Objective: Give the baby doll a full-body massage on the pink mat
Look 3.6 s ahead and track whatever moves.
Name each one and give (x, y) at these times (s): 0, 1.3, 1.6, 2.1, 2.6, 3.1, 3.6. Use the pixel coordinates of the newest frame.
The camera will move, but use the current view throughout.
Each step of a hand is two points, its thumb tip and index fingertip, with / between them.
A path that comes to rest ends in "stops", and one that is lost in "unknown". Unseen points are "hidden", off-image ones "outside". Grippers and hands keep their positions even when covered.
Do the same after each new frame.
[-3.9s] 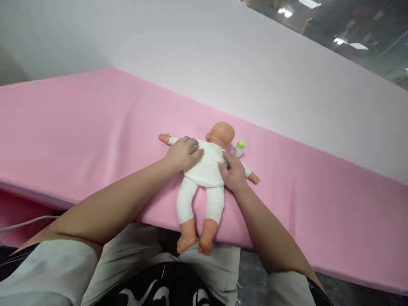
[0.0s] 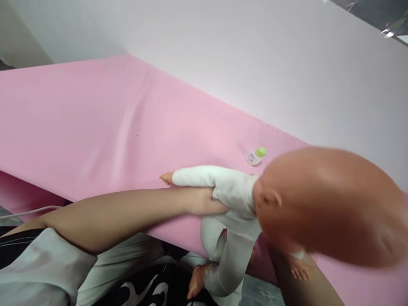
baby doll in white bodysuit: (241, 208) (230, 180) (230, 180) (228, 178) (231, 172) (227, 176) (223, 177)
left hand: (231, 205)/(236, 192) (228, 171)/(215, 171) (217, 173)/(213, 171) (210, 184)/(225, 184) (218, 194)/(227, 176) (210, 197)/(219, 188) (198, 197)/(214, 191)

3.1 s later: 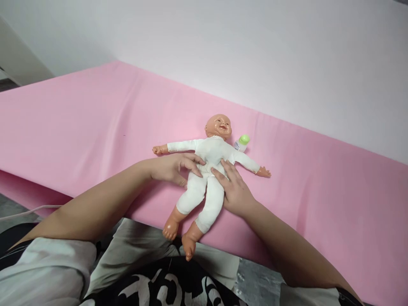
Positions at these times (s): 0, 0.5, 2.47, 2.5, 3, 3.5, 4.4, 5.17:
left hand: (192, 187)/(202, 178) (183, 188)/(197, 182) (216, 123)/(213, 115) (216, 123)/(213, 116) (212, 121)/(214, 115) (217, 123)/(214, 117) stops
right hand: (218, 189)/(211, 170) (213, 197)/(207, 171) (217, 124)/(225, 120) (217, 124)/(225, 120) (225, 124)/(228, 120) (219, 124)/(227, 121) stops

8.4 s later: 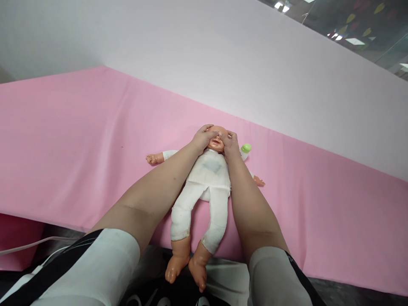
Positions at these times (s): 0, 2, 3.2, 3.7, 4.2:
left hand: (218, 133)/(215, 126) (208, 136)/(208, 129) (211, 137)/(210, 130) stops
right hand: (221, 133)/(226, 131) (226, 140)/(224, 136) (222, 142)/(225, 137) (220, 142)/(226, 137) (217, 143)/(223, 138)

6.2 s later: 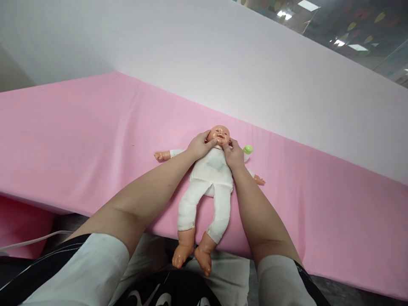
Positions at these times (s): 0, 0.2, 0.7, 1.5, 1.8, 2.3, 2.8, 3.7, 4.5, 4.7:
left hand: (216, 140)/(215, 132) (218, 144)/(215, 132) (213, 136)/(214, 132) (212, 136)/(213, 132) (215, 137)/(214, 131) (245, 142)/(244, 149) (245, 139)/(245, 145) (194, 126)/(213, 131) stops
right hand: (223, 142)/(227, 139) (218, 144)/(227, 140) (229, 140)/(227, 138) (229, 143)/(228, 140) (239, 155)/(238, 146) (240, 157)/(244, 144) (240, 157)/(244, 144) (194, 178)/(197, 153) (192, 180)/(199, 154) (186, 194)/(194, 156)

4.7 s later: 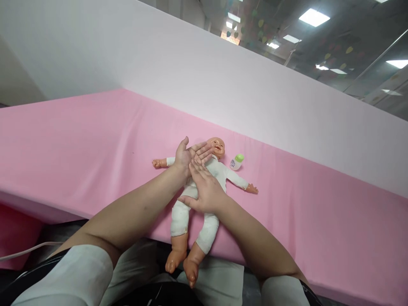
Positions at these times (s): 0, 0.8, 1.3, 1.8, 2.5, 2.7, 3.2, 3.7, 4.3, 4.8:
left hand: (188, 136)/(207, 141) (184, 135)/(201, 139) (195, 142)/(214, 146) (203, 152)/(203, 156) (204, 160)/(205, 158) (205, 161)/(205, 160) (213, 177)/(214, 177) (219, 188)/(227, 180) (202, 159)/(203, 163) (202, 160)/(203, 164)
right hand: (179, 198)/(188, 163) (180, 194)/(185, 163) (190, 183)/(198, 156) (199, 182)/(193, 175) (193, 202)/(189, 183) (206, 183)/(203, 170) (227, 173)/(221, 165) (227, 174)/(220, 166) (223, 173)/(219, 168) (191, 208)/(187, 184)

